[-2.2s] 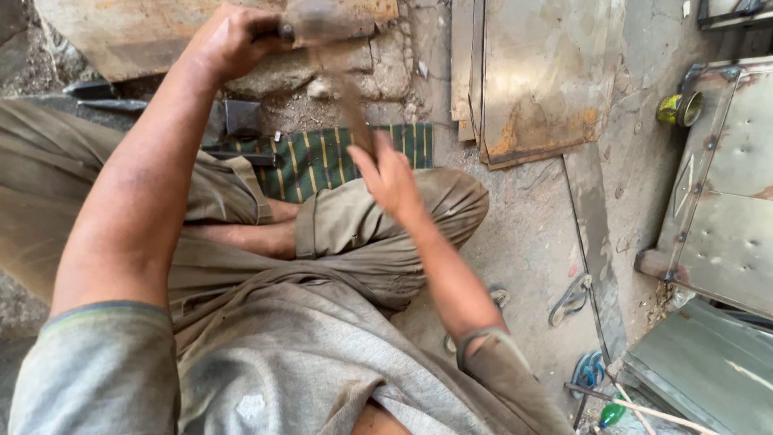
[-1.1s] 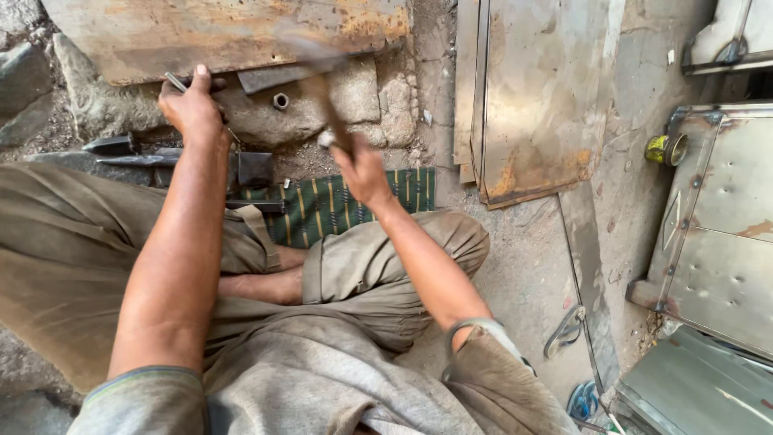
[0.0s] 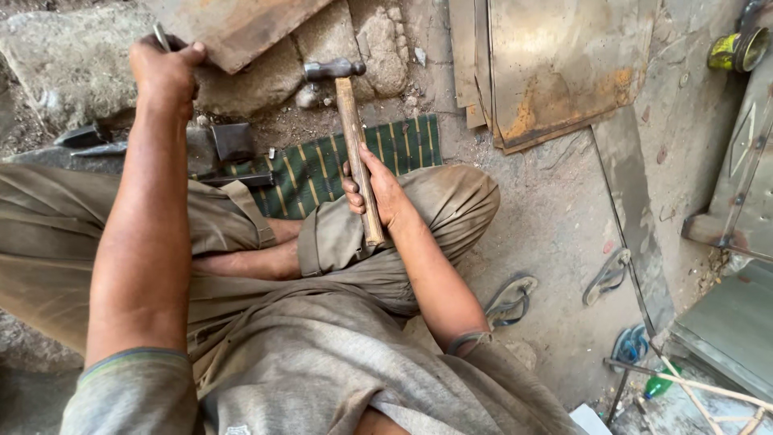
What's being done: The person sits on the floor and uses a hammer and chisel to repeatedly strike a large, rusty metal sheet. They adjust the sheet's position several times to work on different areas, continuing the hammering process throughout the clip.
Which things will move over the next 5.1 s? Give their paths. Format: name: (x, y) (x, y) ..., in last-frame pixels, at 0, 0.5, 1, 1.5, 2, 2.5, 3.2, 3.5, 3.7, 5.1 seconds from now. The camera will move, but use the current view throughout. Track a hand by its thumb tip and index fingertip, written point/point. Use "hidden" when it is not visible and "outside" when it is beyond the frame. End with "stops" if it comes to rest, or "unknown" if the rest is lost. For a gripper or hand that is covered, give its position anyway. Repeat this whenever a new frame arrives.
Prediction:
ball-peen hammer with wooden handle: (350, 133) (351, 129) (359, 137) (672, 171) (379, 111) (388, 103) (375, 98) (347, 98) (423, 67) (286, 67)
thin metal chisel: (167, 46) (176, 59) (212, 42) (270, 42) (180, 25) (242, 32) outside outside outside hidden
large rusty metal sheet: (242, 18) (243, 26) (258, 29) (258, 29) (258, 29) (258, 29) (236, 3) outside outside outside
left hand: (201, 50)/(190, 52) (203, 55)/(193, 58) (196, 31)/(168, 4) (270, 53)/(270, 45) outside/(173, 1) (255, 39)/(245, 26) outside outside outside outside
right hand: (364, 148)/(349, 173) (363, 146)/(347, 169) (375, 162)/(358, 185) (500, 182)/(475, 146) (385, 165)/(374, 175) (390, 172)/(374, 174) (380, 157)/(373, 167) (355, 145)/(348, 153) (396, 143)/(373, 138) (294, 92)/(313, 101)

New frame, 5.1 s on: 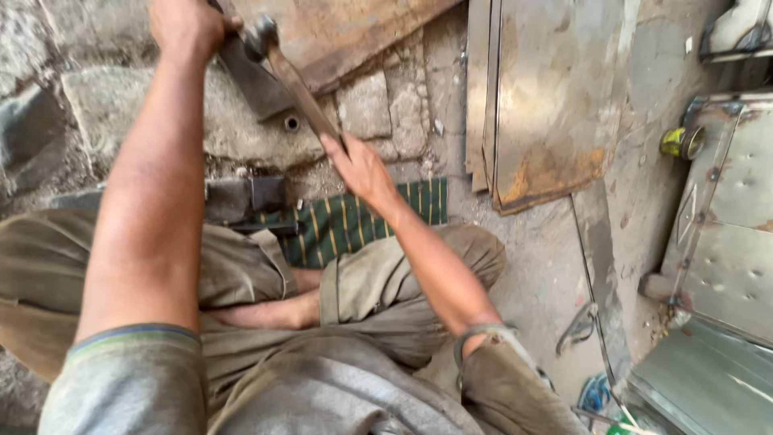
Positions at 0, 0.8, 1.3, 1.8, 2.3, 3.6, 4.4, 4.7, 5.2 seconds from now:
ball-peen hammer with wooden handle: (302, 97) (357, 197) (357, 197) (357, 197) (357, 197) (350, 182) (340, 137) (363, 139) (589, 213)
thin metal chisel: hidden (310, 121) (117, 24) (96, 64) (78, 99) (223, 51) (273, 69) (132, 73) (133, 59)
large rusty metal sheet: (338, 30) (299, 15) outside (201, 45) (196, 52) (127, 44) (127, 44) (144, 23) (132, 8)
left hand: (225, 3)/outside (336, 109)/(344, 125) (136, 2)/(143, 19) (63, 36)/(56, 54) (91, 59)/(91, 64) (221, 36)/(196, 10) (271, 75)/(268, 73) (155, 56)/(155, 52) (163, 43)/(127, 35)
right hand: (323, 130)/(336, 138) (441, 156)/(413, 143) (376, 128)/(373, 110) (339, 46)/(342, 43) (320, 64)/(321, 64) (348, 220)/(349, 220) (344, 191)/(344, 202) (365, 199)/(359, 206) (444, 219)/(418, 173)

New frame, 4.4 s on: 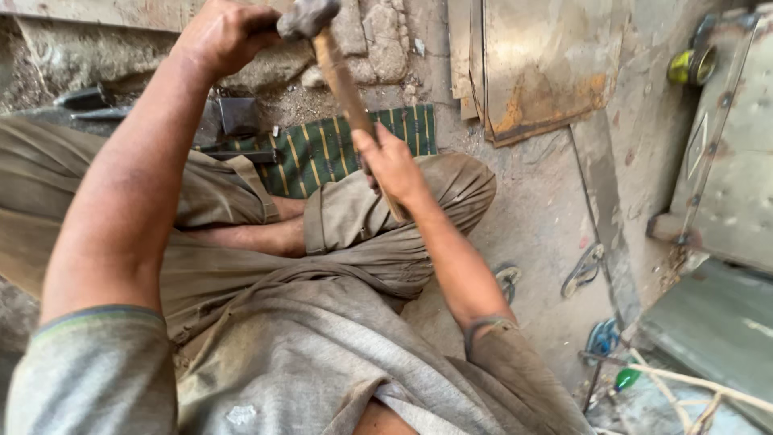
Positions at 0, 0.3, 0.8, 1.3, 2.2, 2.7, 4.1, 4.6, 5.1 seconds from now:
ball-peen hammer with wooden handle: (347, 97) (370, 96) (593, 141) (341, 158) (336, 180) (336, 180) (373, 89) (316, 56) (335, 181)
thin metal chisel: (278, 27) (145, 41) (144, 29) (149, 36) (157, 48) hidden (153, 43) outside (127, 53)
large rusty metal sheet: (121, 12) outside outside outside (240, 11) (249, 20) outside outside outside
left hand: (277, 34)/(274, 32) (165, 22)/(164, 18) (170, 10)/(135, 5) outside (183, 21)/(170, 22) (183, 8)/(169, 5) (173, 11)/(165, 15) outside outside
right hand: (355, 143)/(356, 155) (376, 147)/(370, 157) (452, 148)/(425, 107) (357, 172)/(350, 199) (424, 54)/(423, 60) (373, 105)/(383, 119) (380, 136)/(368, 136) (327, 95)/(330, 105) (381, 81)/(366, 90)

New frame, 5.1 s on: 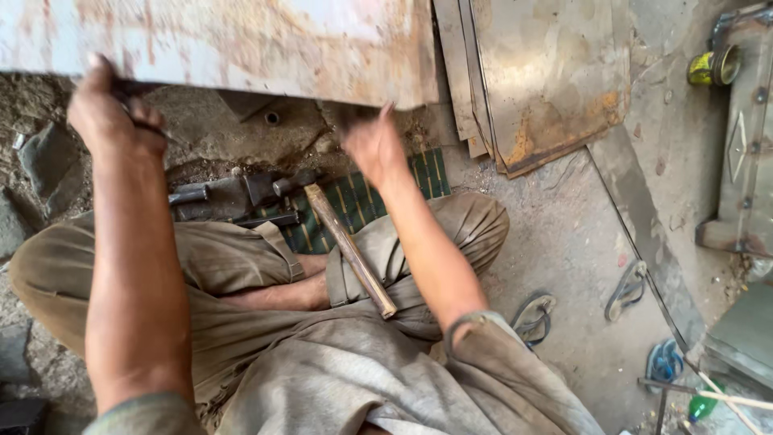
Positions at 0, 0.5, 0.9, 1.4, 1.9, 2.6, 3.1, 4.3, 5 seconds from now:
ball-peen hammer with wooden handle: (341, 236) (341, 236) (341, 236) (341, 236) (367, 191) (328, 149) (346, 162) (354, 179) (347, 175)
thin metal chisel: (139, 121) (201, 164) (170, 140) (194, 110) (219, 79) (258, 78) (164, 134) (132, 121) (206, 143)
large rusty metal sheet: (230, 42) (241, 69) (252, 72) (251, 76) (251, 76) (251, 76) (231, 77) (220, 70) (178, 110)
left hand: (92, 71)/(116, 72) (193, 119)/(200, 127) (173, 112)/(174, 117) (167, 107)/(159, 103) (210, 70)/(172, 43) (259, 85)/(248, 84) (176, 102)/(171, 105) (145, 102)/(137, 107) (184, 131)/(188, 123)
right hand: (374, 114)/(361, 122) (446, 67)/(446, 65) (436, 76)/(433, 76) (372, 134)/(374, 141) (365, 224)/(367, 204) (341, 179)/(344, 182) (360, 188)/(355, 198) (367, 179)/(353, 206) (359, 178)/(346, 202)

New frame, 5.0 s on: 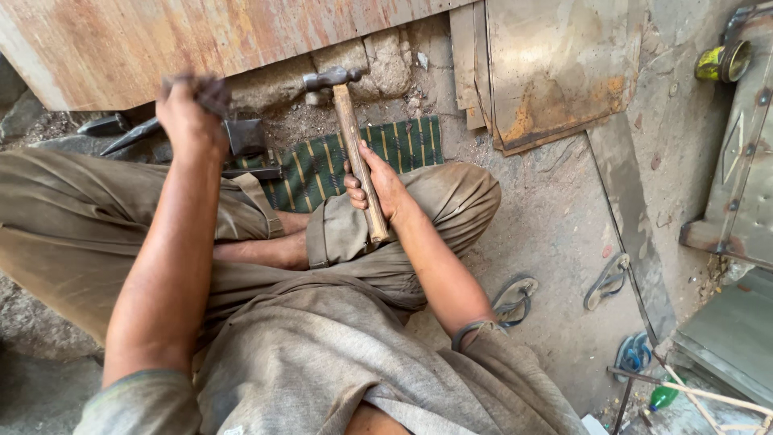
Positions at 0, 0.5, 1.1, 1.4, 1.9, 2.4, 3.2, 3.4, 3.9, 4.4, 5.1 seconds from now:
ball-peen hammer with wooden handle: (353, 139) (394, 120) (364, 108) (359, 98) (506, 41) (330, 55) (358, 139) (376, 121) stops
thin metal chisel: (208, 94) (232, 38) (248, 33) (215, 103) (198, 108) (169, 62) (181, 68) (211, 97) stops
large rusty metal sheet: (205, 36) (205, 36) (205, 36) (203, 7) (225, 4) outside outside outside outside outside outside
left hand: (185, 78)/(190, 71) (232, 15)/(222, 5) (240, 22)/(237, 16) (202, 62)/(210, 74) (200, 72)/(207, 82) (171, 24)/(160, 27) (167, 15)/(171, 30) (210, 51)/(202, 54) (219, 57)/(223, 72) stops
right hand: (364, 144)/(349, 168) (402, 161)/(381, 172) (383, 155)/(378, 166) (370, 145)/(365, 156) (430, 138)/(403, 111) (336, 108)/(335, 98) (351, 145)/(372, 143) (327, 90)/(319, 94) (304, 62)/(301, 64) (297, 59)/(294, 63) (299, 63)/(295, 68)

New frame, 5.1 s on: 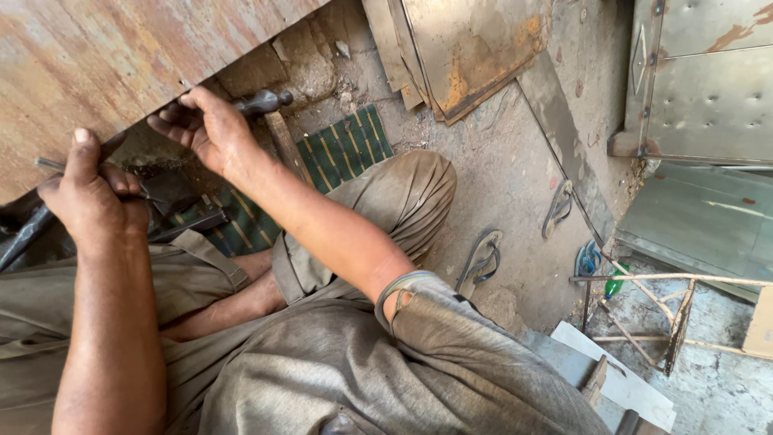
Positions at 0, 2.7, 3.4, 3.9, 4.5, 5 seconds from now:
thin metal chisel: (91, 179) hidden (57, 212) (60, 202) (51, 196) (32, 191)
large rusty metal sheet: (109, 60) (162, 29) (138, 45) (127, 43) (125, 50) (125, 70)
right hand: (186, 98)/(182, 106) (283, 30)/(278, 46) (280, 49)/(278, 55) (278, 50)/(277, 51) (298, 38)/(297, 38) (273, 53)/(271, 45)

